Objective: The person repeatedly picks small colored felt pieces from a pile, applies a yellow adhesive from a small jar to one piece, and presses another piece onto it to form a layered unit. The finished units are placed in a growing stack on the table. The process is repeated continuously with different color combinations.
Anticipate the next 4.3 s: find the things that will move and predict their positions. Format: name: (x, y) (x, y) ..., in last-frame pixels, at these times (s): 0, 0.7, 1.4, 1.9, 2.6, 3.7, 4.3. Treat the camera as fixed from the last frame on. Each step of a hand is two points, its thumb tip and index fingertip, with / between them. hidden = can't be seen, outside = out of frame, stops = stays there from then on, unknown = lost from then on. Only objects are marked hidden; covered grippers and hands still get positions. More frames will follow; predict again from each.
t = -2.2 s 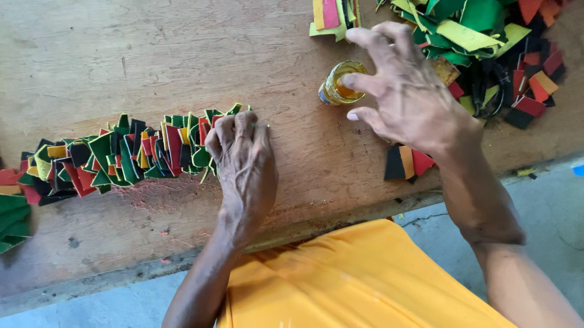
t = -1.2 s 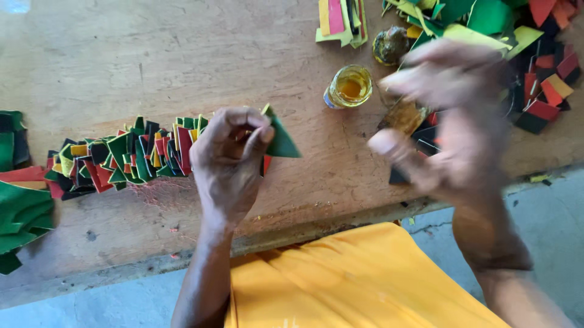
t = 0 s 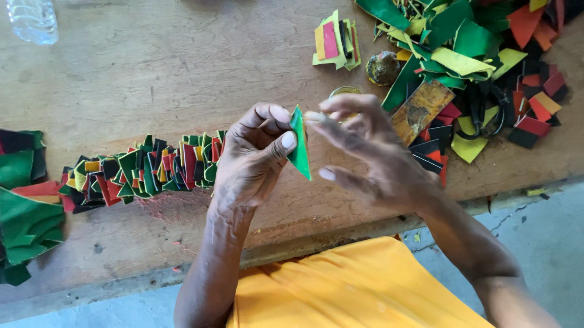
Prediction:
green triangular piece with yellow back: (298, 146) (296, 135) (295, 147) (301, 158) (297, 155) (338, 106) (321, 51)
left hand: (289, 137)/(283, 119) (286, 129)/(282, 110) (289, 140)/(287, 122) (294, 149)/(294, 130) (290, 147)/(287, 128) (330, 131)/(343, 133) (322, 48)/(317, 35)
right hand: (321, 176)/(313, 131) (327, 147)/(310, 129) (324, 134)/(308, 113) (324, 129)/(314, 98) (327, 141)/(314, 117) (352, 107)/(327, 45) (386, 38)/outside

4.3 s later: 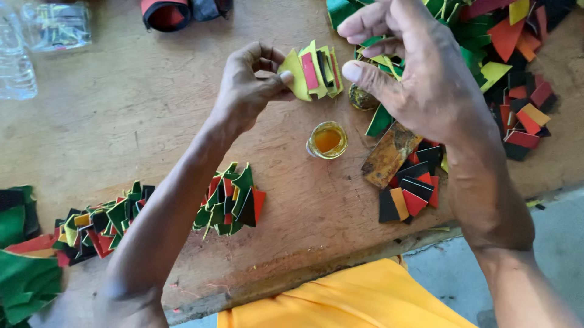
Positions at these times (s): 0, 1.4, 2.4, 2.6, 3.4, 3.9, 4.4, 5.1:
red and black piece: (255, 206) (255, 206) (249, 216) (250, 213) (269, 183) (260, 178) (259, 163) (260, 130)
left hand: (292, 72)/(286, 60) (298, 65)/(284, 51) (242, 208)/(257, 189) (247, 208)/(258, 202) (267, 169)/(266, 147) (259, 162)/(259, 138) (256, 154)/(254, 131) (272, 146)/(266, 136)
right hand: (342, 67)/(354, 21) (364, 114)/(375, 64) (327, 165)/(319, 139) (337, 163)/(324, 138) (303, 222)/(283, 150) (308, 232)/(282, 185) (301, 224)/(277, 199) (342, 117)/(358, 64)

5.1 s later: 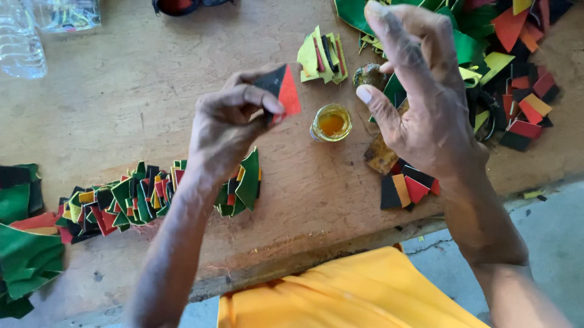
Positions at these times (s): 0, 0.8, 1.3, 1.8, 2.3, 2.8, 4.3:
red and black piece: (279, 91) (304, 52) (309, 54) (297, 56) stops
large pointed green piece with yellow back: (248, 180) (248, 180) (248, 180) (248, 180) (248, 180) (246, 180) (258, 141)
left hand: (287, 116)/(282, 104) (303, 64)/(301, 46) (307, 71)/(302, 52) (270, 111)/(271, 108) (253, 158)/(243, 148) (252, 163)/(246, 156) (269, 142)/(263, 101)
right hand: (357, 85)/(380, 24) (375, 87)/(400, 25) (376, 95)/(394, 39) (337, 155)/(351, 63) (321, 153)/(310, 93) (324, 150)/(315, 120) (301, 184)/(282, 106)

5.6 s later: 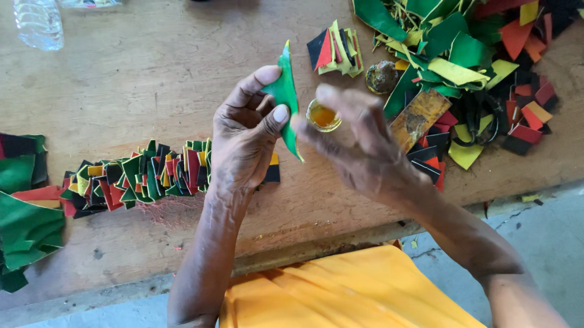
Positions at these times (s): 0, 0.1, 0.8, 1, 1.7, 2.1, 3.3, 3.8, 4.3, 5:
large pointed green piece with yellow back: (286, 98) (284, 97) (307, 126) (307, 126) (286, 94) (325, 120) (320, 51) (323, 59) (322, 51) (317, 60)
left hand: (283, 112)/(274, 71) (281, 110)/(270, 71) (298, 138)/(296, 97) (300, 138)/(298, 99) (284, 101)/(274, 61) (307, 121)/(308, 128) (316, 74)/(324, 68) (314, 89)/(325, 76) (315, 85)/(328, 76) (253, 182)/(258, 161)
right hand: (326, 140)/(302, 135) (319, 152)/(297, 147) (348, 96)/(328, 76) (342, 99)/(324, 73) (325, 164)/(304, 158) (387, 95)/(385, 20) (313, 36)/(314, 10) (318, 44)/(311, 12) (335, 20)/(349, 2) (340, 163)/(328, 127)

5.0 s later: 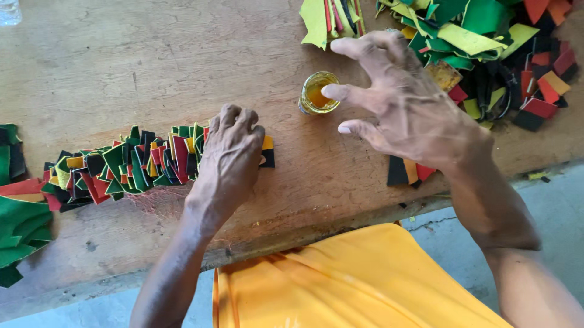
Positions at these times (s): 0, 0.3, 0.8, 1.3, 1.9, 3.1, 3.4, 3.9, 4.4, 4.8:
yellow and black piece: (267, 151) (266, 150) (268, 151) (270, 119) (285, 112) (271, 98) (276, 100) (272, 60) (314, 27) (317, 29)
left hand: (250, 159)/(254, 136) (256, 160)/(264, 129) (257, 148)/(266, 130) (256, 121)/(260, 112) (283, 120)/(279, 93) (269, 110)/(264, 80) (273, 114)/(272, 85) (283, 72)/(277, 60) (317, 32)/(316, 10) (324, 30)/(320, 10)
right hand: (342, 136)/(328, 96) (333, 125)/(323, 91) (352, 128)/(327, 87) (351, 120)/(353, 87) (307, 181)/(299, 80) (315, 145)/(300, 121) (312, 130)/(288, 121) (402, 19)/outside (412, 13)/outside (418, 21)/outside

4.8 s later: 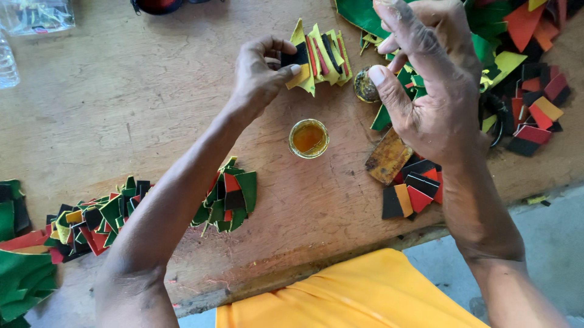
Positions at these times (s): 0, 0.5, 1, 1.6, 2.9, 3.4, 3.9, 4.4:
small green piece with yellow back: (248, 190) (248, 190) (247, 182) (245, 172) (263, 153) (248, 133) (256, 160) (279, 63)
left hand: (302, 63)/(297, 46) (287, 74)/(280, 55) (228, 177)/(234, 170) (246, 169)/(224, 162) (254, 150)/(252, 129) (240, 137)/(234, 116) (259, 163)/(245, 145) (278, 77)/(279, 64)
right hand: (379, 66)/(391, 23) (345, 110)/(345, 58) (321, 165)/(305, 128) (328, 153)/(317, 125) (288, 189)/(273, 141) (287, 180)/(252, 187) (309, 98)/(284, 73) (354, 89)/(355, 42)

